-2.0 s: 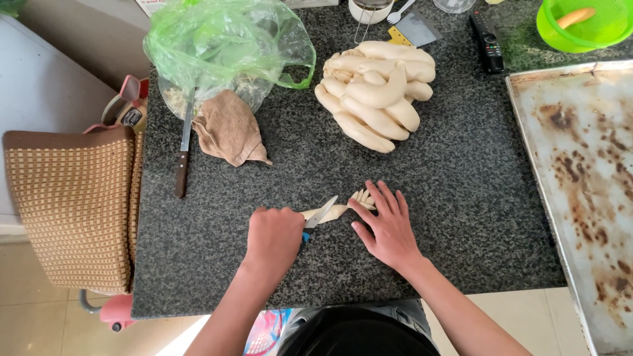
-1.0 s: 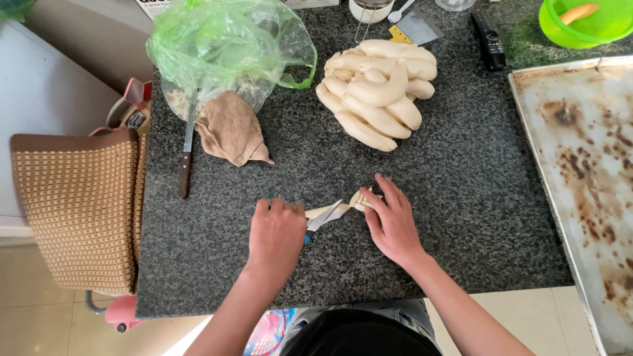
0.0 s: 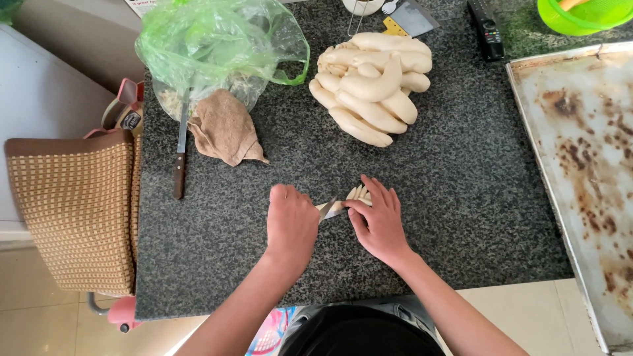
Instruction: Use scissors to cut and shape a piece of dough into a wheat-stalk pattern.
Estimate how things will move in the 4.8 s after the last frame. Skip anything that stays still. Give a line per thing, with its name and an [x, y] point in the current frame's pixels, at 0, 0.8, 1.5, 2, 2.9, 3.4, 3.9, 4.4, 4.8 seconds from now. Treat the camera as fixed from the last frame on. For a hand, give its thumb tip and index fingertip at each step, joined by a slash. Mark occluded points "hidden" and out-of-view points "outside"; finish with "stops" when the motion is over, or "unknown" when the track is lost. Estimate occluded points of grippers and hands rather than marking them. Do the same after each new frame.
blue-handled scissors: [319, 218] [318, 223] [321, 226] [318, 228] [314, 221] [320, 216] [312, 224] [305, 224] [301, 223]
left hand: [296, 214]/[294, 220] [298, 223]/[302, 233] [294, 228]/[299, 235] [291, 227]/[297, 233] [295, 216]/[293, 210] [294, 217]/[295, 229] [288, 226]/[294, 235] [275, 225]/[284, 236] [271, 224]/[278, 238]
right hand: [351, 207]/[344, 203] [344, 209]/[346, 204] [356, 210]/[363, 209] [360, 210]/[369, 207] [345, 208]/[340, 205] [345, 211]/[340, 205] [341, 203]/[344, 198] [345, 196]/[350, 183] [340, 217]/[337, 198]

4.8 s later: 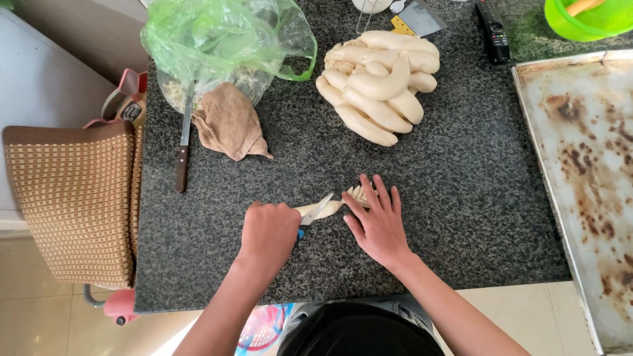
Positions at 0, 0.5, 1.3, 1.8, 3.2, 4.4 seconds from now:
blue-handled scissors: [307, 220] [308, 222] [304, 220] [316, 220] [322, 224] [325, 226]
left hand: [277, 219]/[283, 234] [278, 220]/[284, 234] [277, 215]/[282, 223] [295, 211]/[296, 204] [297, 223]/[302, 234] [296, 226]/[304, 232]
right hand: [346, 214]/[343, 195] [346, 217]/[348, 190] [348, 224]/[345, 198] [354, 210]/[345, 200] [352, 210]/[357, 209] [358, 211]/[371, 215]

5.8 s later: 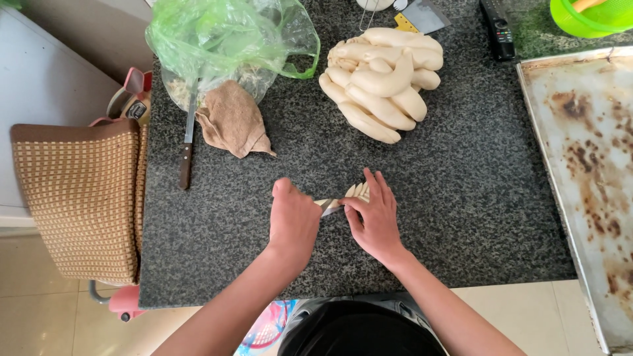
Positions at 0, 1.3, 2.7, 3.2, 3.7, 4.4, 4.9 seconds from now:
blue-handled scissors: [320, 213] [303, 214] [294, 251] [292, 232] [297, 222] [310, 219] [316, 215]
left hand: [292, 213]/[293, 223] [272, 216]/[280, 228] [268, 271]/[272, 272] [263, 229]/[271, 219] [274, 219]/[280, 204] [289, 213]/[285, 211] [284, 213]/[284, 225]
right hand: [347, 204]/[340, 203] [339, 206]/[341, 185] [361, 204]/[371, 170] [375, 197]/[375, 175] [387, 203]/[388, 185] [341, 213]/[336, 203] [340, 213]/[335, 207]

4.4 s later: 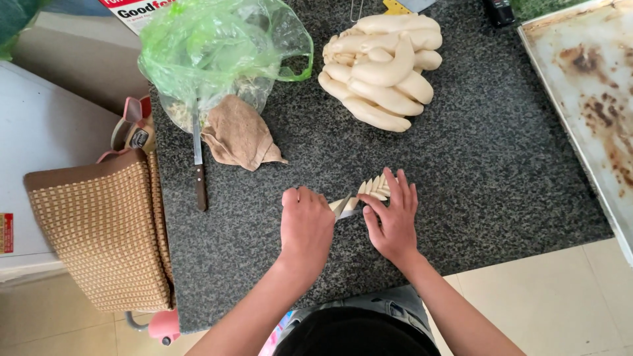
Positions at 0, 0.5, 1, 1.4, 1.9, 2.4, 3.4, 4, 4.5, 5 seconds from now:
blue-handled scissors: [335, 217] [340, 212] [343, 215] [335, 221] [334, 221] [333, 227] [328, 217] [334, 210] [321, 219] [312, 221]
left hand: [314, 214]/[309, 213] [308, 215]/[310, 227] [316, 223]/[320, 233] [307, 226]/[313, 236] [306, 223]/[312, 233] [306, 225]/[311, 232] [305, 218]/[308, 201] [303, 217]/[306, 228] [296, 220]/[302, 231] [280, 225]/[287, 237]
right hand: [365, 206]/[358, 197] [364, 207]/[357, 201] [349, 212]/[353, 203] [362, 201]/[368, 200] [369, 204]/[373, 204] [373, 205]/[377, 204] unknown

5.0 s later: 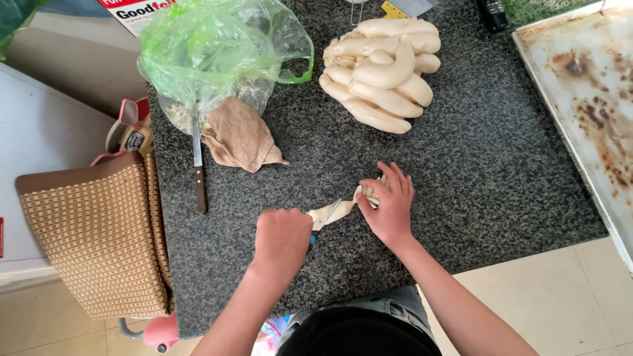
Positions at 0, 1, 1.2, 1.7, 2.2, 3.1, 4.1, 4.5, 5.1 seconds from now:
blue-handled scissors: [318, 223] [312, 228] [309, 227] [327, 221] [335, 215] [329, 225] [334, 229] [332, 228] [324, 225]
left hand: [286, 227]/[294, 239] [278, 232]/[285, 244] [281, 226]/[288, 231] [301, 221]/[307, 204] [310, 218]/[307, 222] [305, 230]/[309, 239] [306, 229]/[312, 238] [303, 227]/[310, 236] [301, 226]/[304, 211]
right hand: [358, 195]/[362, 185] [353, 218]/[355, 193] [357, 218]/[358, 195] [364, 210]/[355, 200] [360, 211]/[355, 206] [356, 213]/[361, 209] [370, 209]/[377, 211] [376, 208]/[385, 207] [359, 212]/[352, 209]

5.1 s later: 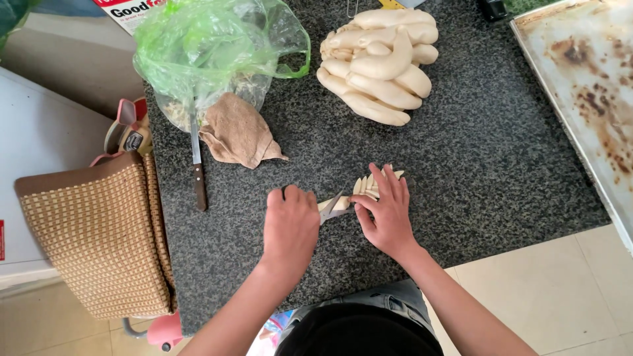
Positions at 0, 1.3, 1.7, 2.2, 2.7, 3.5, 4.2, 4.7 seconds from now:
blue-handled scissors: [323, 216] [316, 216] [314, 218] [309, 219] [305, 217] [308, 219] [324, 211] [332, 210]
left hand: [301, 217]/[304, 203] [288, 220]/[296, 231] [283, 222]/[291, 233] [278, 223]/[286, 234] [276, 220]/[284, 232] [280, 217]/[285, 203] [296, 211]/[296, 216] [300, 216]/[307, 227]
right hand: [358, 203]/[351, 200] [350, 195]/[353, 189] [351, 190]/[356, 176] [344, 205]/[346, 184] [348, 208]/[349, 186] [367, 199]/[364, 183] [352, 206]/[347, 200] [344, 210]/[343, 195]

